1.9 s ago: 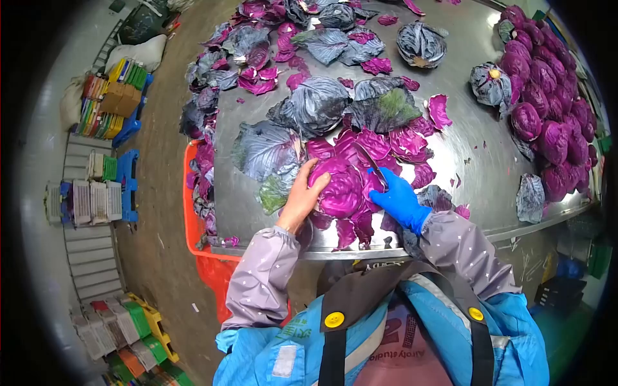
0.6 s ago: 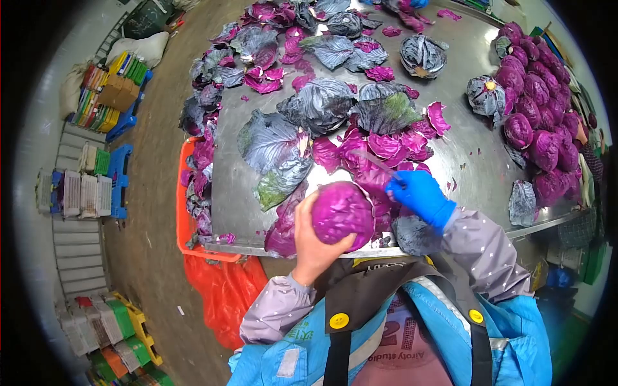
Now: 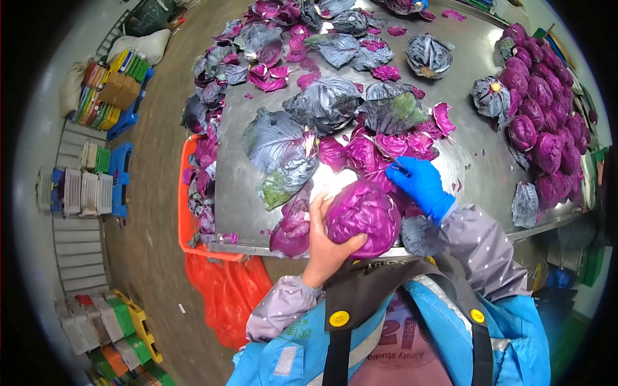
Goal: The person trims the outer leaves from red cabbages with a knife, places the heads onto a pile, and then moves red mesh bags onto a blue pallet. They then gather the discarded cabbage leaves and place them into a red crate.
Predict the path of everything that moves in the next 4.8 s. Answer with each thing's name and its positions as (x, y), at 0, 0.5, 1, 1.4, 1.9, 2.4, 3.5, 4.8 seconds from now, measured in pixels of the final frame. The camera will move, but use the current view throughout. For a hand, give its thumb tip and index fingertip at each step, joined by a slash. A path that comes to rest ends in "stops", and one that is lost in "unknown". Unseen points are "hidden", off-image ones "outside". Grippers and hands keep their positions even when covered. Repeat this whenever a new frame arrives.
curved knife: (390, 162) (365, 165) (366, 175) (386, 214) (395, 165) (397, 160) hidden (492, 93)
peeled red cabbage: (363, 219) (348, 218) (344, 215) (344, 211) (327, 201) (354, 209) (534, 169) hidden
small red cabbage: (491, 97) (491, 97) (491, 97) (491, 97) (491, 97) (491, 97) (491, 97) (471, 116)
bunch of loose purple and gray cabbage leaves: (381, 156) (381, 156) (381, 156) (381, 156) (381, 156) (381, 156) (419, 168) (282, 139)
left hand: (365, 237)/(327, 188) (328, 219)/(325, 191) (307, 205)/(328, 194) (306, 198)/(336, 190) (340, 215)/(349, 191) (336, 195)/(352, 176) (506, 170)/(495, 160) (395, 127)/(394, 114)
right hand: (392, 173)/(396, 169) (375, 221)/(361, 175) (383, 228)/(362, 172) (410, 260)/(398, 242) (384, 210)/(377, 186) (388, 212)/(387, 174) (543, 169)/(537, 152) (489, 101)/(483, 97)

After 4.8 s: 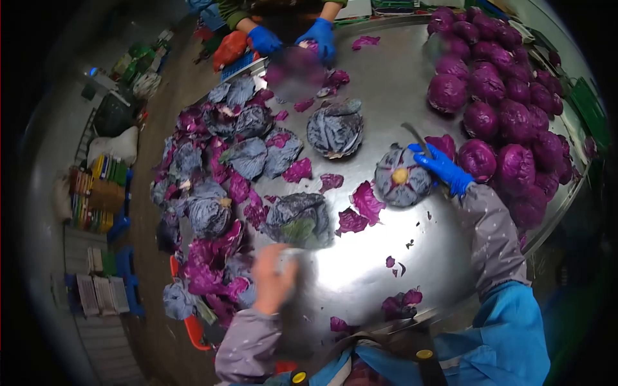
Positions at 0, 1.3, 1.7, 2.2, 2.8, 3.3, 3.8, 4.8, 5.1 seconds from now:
curved knife: (419, 141) hidden hidden (334, 278) (308, 264) (303, 291) (288, 296) (333, 278) (315, 276)
small red cabbage: (403, 178) (324, 291) (338, 291) (301, 304) (311, 305) (298, 309) stops
left hand: (291, 261)/(286, 248) (332, 307)/(301, 279) (351, 310)/(326, 286) (305, 324)/(268, 303) (313, 331)/(284, 300) (308, 322)/(266, 300) (314, 311)/(272, 293) (303, 320)/(265, 301) (311, 318)/(272, 300)
right hand: (415, 158)/(410, 150) (364, 302)/(362, 293) (369, 282)/(369, 278) (342, 299)/(351, 290) (322, 273)/(319, 260) (322, 311)/(316, 291) (311, 302)/(291, 288) (339, 299)/(341, 290) (309, 305)/(296, 289)

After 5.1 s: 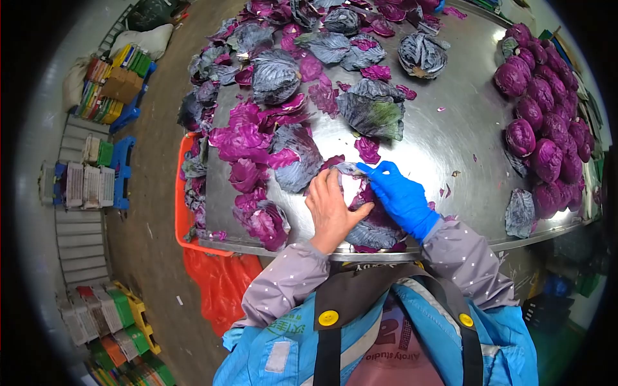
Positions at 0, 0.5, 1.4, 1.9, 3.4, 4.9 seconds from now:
curved knife: (380, 164) (356, 150) (363, 158) (390, 149) (386, 169) (353, 155)
left hand: (367, 205)/(336, 170) (368, 202)/(337, 164) (365, 207)/(342, 167) (353, 203)/(331, 159) (344, 208)/(313, 177) (365, 201)/(328, 165)
right hand: (378, 185)/(370, 162) (370, 165)/(363, 150) (372, 181)/(379, 171) (394, 169)/(397, 148) (391, 189)/(394, 184) (372, 175)/(363, 158)

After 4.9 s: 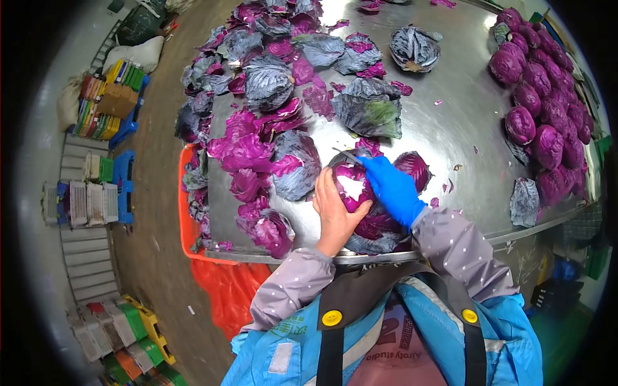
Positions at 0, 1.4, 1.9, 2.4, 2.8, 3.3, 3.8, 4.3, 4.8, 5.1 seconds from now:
curved knife: (351, 157) (367, 162) (384, 174) (358, 179) (352, 162) (360, 154) (386, 143) (383, 152) (383, 153) (389, 150)
small red cabbage: (350, 188) (338, 188) (346, 194) (360, 190) (359, 189) (365, 190) (365, 190) (367, 188) (367, 188) (372, 189)
left hand: (367, 203)/(327, 170) (341, 197)/(309, 171) (351, 208)/(325, 171) (373, 206)/(338, 172) (380, 198)/(346, 163) (385, 201)/(355, 165) (377, 210)/(347, 173) (380, 206)/(349, 170) (381, 205)/(352, 169) (383, 209)/(358, 171)
right hand: (372, 177)/(362, 160) (374, 185)/(377, 179) (390, 191)/(391, 182) (392, 204)/(371, 178) (383, 178)/(363, 154) (380, 168)/(372, 150) (390, 159)/(394, 153) (376, 178)/(396, 155) (379, 174)/(391, 154) (384, 177)/(395, 154)

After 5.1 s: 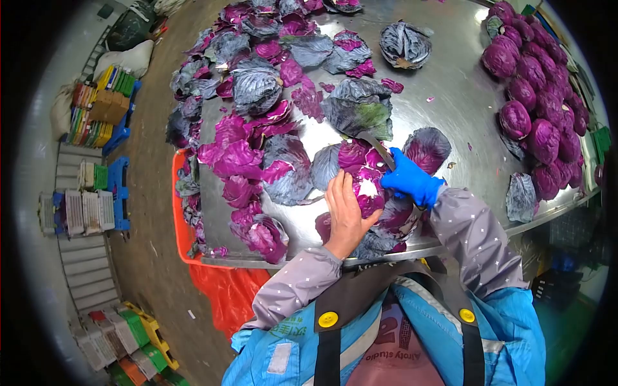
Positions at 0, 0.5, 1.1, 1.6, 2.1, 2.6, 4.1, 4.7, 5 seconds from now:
curved knife: (380, 151) (380, 151) (393, 148) (356, 170) (354, 147) (368, 167) (352, 176) (348, 183) (354, 169)
small red cabbage: (364, 192) (360, 190) (348, 194) (355, 192) (360, 197) (351, 202) (335, 199) (338, 201) (336, 204)
left hand: (376, 211)/(349, 174) (375, 207)/(346, 171) (353, 217)/(325, 174) (372, 209)/(332, 171) (370, 214)/(340, 175) (359, 222)/(325, 186) (354, 212)/(326, 180) (354, 215)/(329, 182) (350, 217)/(321, 188)
right hand: (377, 178)/(387, 154) (373, 179)/(394, 149) (392, 173)/(396, 156) (377, 186)/(366, 164) (359, 165)/(362, 148) (370, 185)/(371, 183) (351, 200)/(367, 185) (364, 205)/(370, 196) (367, 194)/(367, 181)

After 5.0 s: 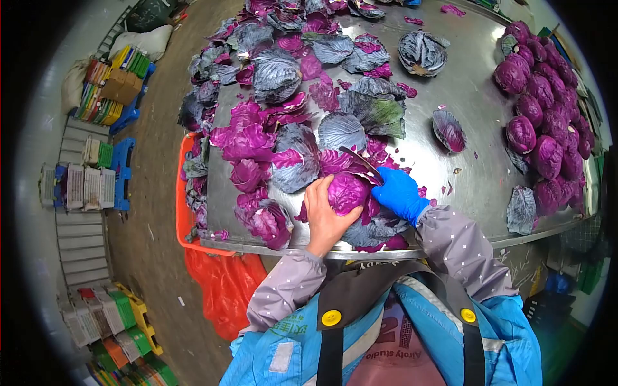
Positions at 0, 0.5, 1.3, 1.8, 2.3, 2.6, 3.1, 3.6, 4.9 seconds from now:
curved knife: (364, 163) (384, 144) (349, 188) (379, 158) (473, 190) (477, 196) (481, 197) (451, 169) (394, 156)
small red cabbage: (345, 194) (329, 205) (328, 199) (340, 175) (466, 141) (470, 156) (499, 167) hidden hidden
red cabbage with gray-blue outer leaves: (276, 75) (276, 75) (276, 75) (276, 75) (276, 75) (276, 75) (276, 75) (276, 75) (309, 146)
bunch of loose purple and gray cabbage leaves: (261, 146) (261, 146) (261, 146) (261, 146) (261, 146) (261, 146) (261, 146) (235, 127) (207, 151)
bunch of loose purple and gray cabbage leaves: (377, 220) (377, 220) (377, 220) (377, 220) (377, 220) (417, 177) (367, 178) (289, 156) (231, 172)
left hand: (357, 208)/(332, 177) (316, 205)/(312, 191) (296, 182)/(322, 173) (302, 173)/(325, 161) (440, 195)/(433, 155) (434, 238)/(446, 208) (381, 198)/(383, 172) (317, 168)/(308, 146) (288, 145)/(292, 143)
right hand: (375, 188)/(376, 176) (391, 171)/(389, 161) (357, 218)/(358, 194) (362, 197)/(371, 151) (498, 153)/(462, 145) (483, 175)/(464, 161) (494, 188)/(476, 174) (449, 166)/(431, 169) (395, 186)/(392, 169)

